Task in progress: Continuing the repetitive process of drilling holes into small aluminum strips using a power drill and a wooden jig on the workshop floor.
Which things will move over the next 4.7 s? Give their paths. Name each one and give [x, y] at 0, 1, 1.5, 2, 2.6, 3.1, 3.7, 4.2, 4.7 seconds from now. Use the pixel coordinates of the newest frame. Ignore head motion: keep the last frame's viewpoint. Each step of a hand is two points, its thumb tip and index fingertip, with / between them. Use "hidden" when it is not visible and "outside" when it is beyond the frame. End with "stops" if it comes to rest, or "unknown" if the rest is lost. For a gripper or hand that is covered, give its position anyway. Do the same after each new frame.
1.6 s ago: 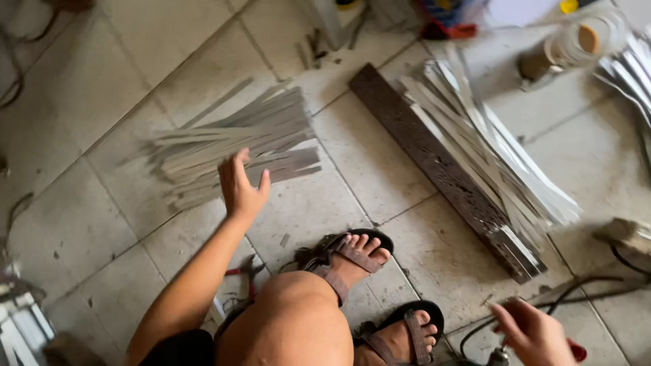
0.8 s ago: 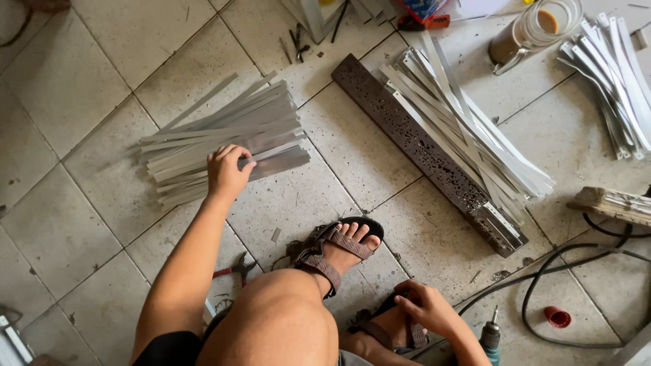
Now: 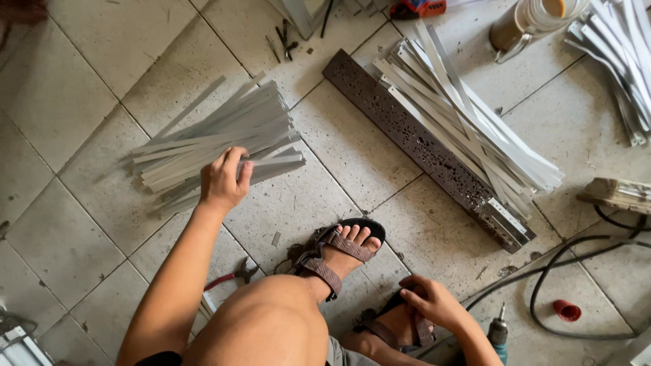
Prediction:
small bunch of aluminum strips: hidden hidden hidden hidden hidden [243, 176] [270, 159] [434, 247] [439, 254]
left hand: [249, 161]/[246, 157] [267, 177]/[264, 176] [267, 176]/[263, 171] [272, 176]/[263, 172] [273, 179]/[264, 172] [268, 171]/[265, 166] [300, 147]/[301, 156] [442, 233]/[436, 257] [461, 234]/[455, 256]
right hand: [402, 293]/[400, 289] [404, 289]/[399, 286] [405, 288]/[400, 284] [406, 288]/[400, 284] [406, 288]/[400, 285] [407, 289]/[400, 286] [413, 289]/[407, 282] [522, 231]/[552, 201] [525, 252]/[553, 210]

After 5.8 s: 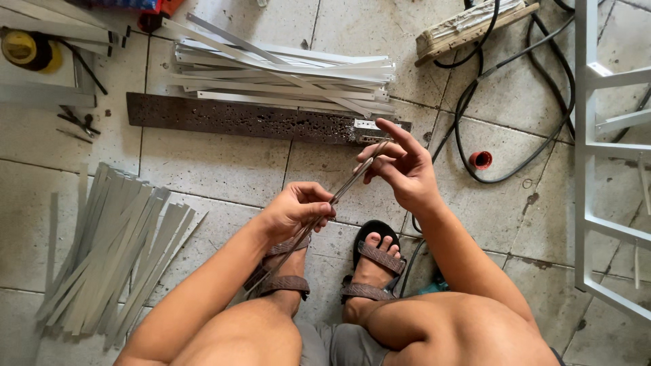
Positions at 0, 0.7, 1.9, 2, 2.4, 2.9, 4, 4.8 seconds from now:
small bunch of aluminum strips: [318, 218] [326, 212] [318, 226] [319, 225] [313, 238] [313, 234] [315, 237] [299, 206]
left hand: [330, 209]/[332, 200] [335, 203]/[344, 198] [359, 170]/[367, 191] [362, 167]/[370, 185] [370, 183]/[369, 204] [378, 190]/[366, 219] [371, 199]/[360, 222] [377, 187]/[366, 199]
right hand: [373, 163]/[380, 120] [372, 160]/[388, 112] [369, 169]/[369, 152] [369, 172]/[373, 146] [374, 179]/[374, 167] [378, 194]/[373, 191] [373, 200]/[377, 202] [391, 176]/[394, 171]

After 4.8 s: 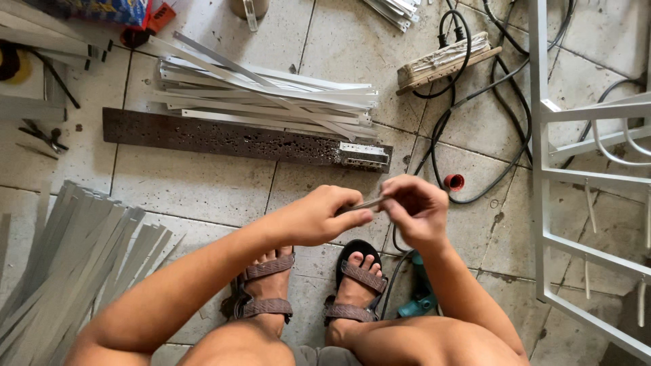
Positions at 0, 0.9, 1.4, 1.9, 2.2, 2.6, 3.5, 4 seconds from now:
small bunch of aluminum strips: [290, 230] [308, 197] [295, 194] [287, 192] [322, 187] [308, 198] [307, 263] [301, 259]
left hand: [368, 212]/[355, 222] [285, 196]/[295, 185] [311, 193]/[307, 184] [325, 190]/[325, 186] [267, 188]/[264, 181] [289, 227]/[285, 203] [358, 228]/[364, 242] [360, 224]/[357, 243]
right hand: [379, 201]/[383, 196] [441, 193]/[443, 188] [421, 194]/[422, 191] [406, 195]/[406, 191] [462, 192]/[464, 186] [429, 184]/[431, 180] [372, 223]/[377, 218] [363, 226]/[368, 221]

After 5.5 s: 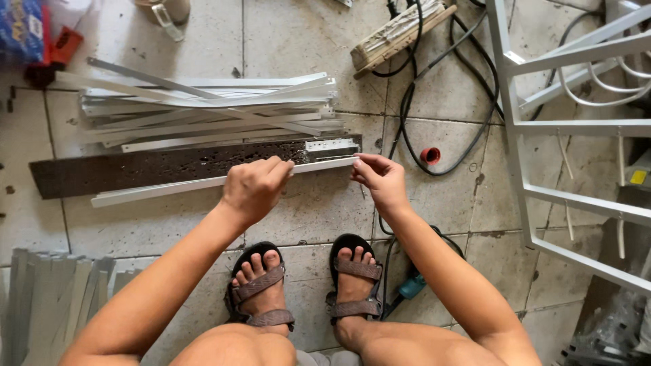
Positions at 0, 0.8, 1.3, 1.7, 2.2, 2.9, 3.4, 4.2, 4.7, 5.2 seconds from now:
small bunch of aluminum strips: [226, 181] [230, 166] [226, 162] [225, 165] [223, 166] [222, 167] [224, 168] [232, 169] stops
teal power drill: [417, 266] [417, 266] [427, 245] [459, 238] [424, 206] [412, 187] [383, 160] [380, 153] [377, 145] [369, 138]
left hand: [290, 172]/[288, 170] [289, 157]/[285, 162] [286, 153]/[280, 159] [289, 157]/[283, 160] [287, 156]/[278, 165] [282, 157]/[278, 165] [279, 163]/[287, 163] [301, 156]/[289, 166] [302, 157]/[290, 166] [289, 158]/[289, 166]
right hand: [355, 162]/[356, 155] [466, 224]/[468, 219] [425, 258]/[436, 254] [459, 259]/[470, 244] [457, 246]/[466, 199] [456, 232]/[461, 185] [452, 219]/[423, 160] [461, 219]/[436, 166] [460, 212]/[437, 155] [461, 207]/[430, 149]

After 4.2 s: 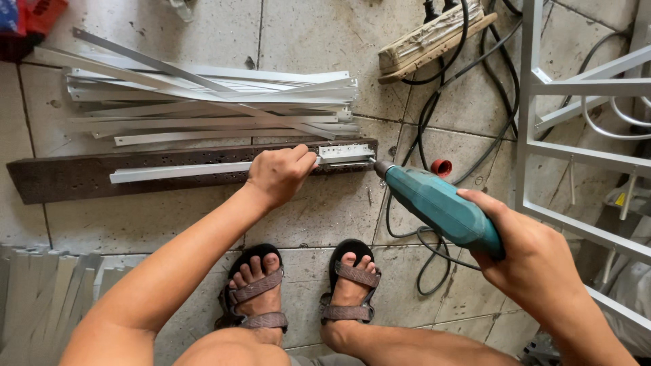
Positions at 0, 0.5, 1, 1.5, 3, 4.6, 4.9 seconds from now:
small bunch of aluminum strips: [240, 167] [242, 166] [243, 166] [244, 165] [247, 166] [287, 232] [297, 238]
teal power drill: [437, 206] [442, 200] [438, 197] [433, 198] [433, 206] [426, 236] [419, 228]
left hand: [315, 159]/[301, 169] [316, 160]/[303, 168] [302, 160]/[302, 168] [309, 160]/[303, 165] [314, 162]/[301, 167] [301, 228]/[299, 225] [307, 239]/[307, 232]
right hand: [482, 251]/[465, 196] [482, 244]/[468, 185] [484, 240]/[463, 178] [474, 239]/[458, 183] [468, 240]/[444, 190] [430, 252]/[417, 251] [421, 248]/[412, 242]

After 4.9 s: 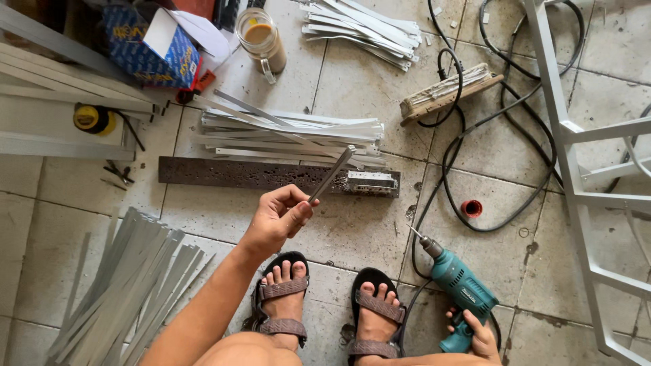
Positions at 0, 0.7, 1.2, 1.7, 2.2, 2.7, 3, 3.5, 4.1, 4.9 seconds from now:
small bunch of aluminum strips: [303, 206] [292, 317] [267, 168] [250, 189] [290, 211] [287, 255] [286, 264] [314, 273] [326, 288] [327, 284]
teal power drill: [461, 285] [454, 290] [442, 299] stops
left hand: [309, 206]/[313, 207] [292, 332]/[317, 326] [235, 164]/[267, 181] [186, 174]/[211, 184] [331, 315]/[343, 291] [369, 252]/[367, 238] [367, 246]/[365, 238] [368, 239]/[370, 243] [374, 251]/[383, 256] [377, 259]/[384, 264]

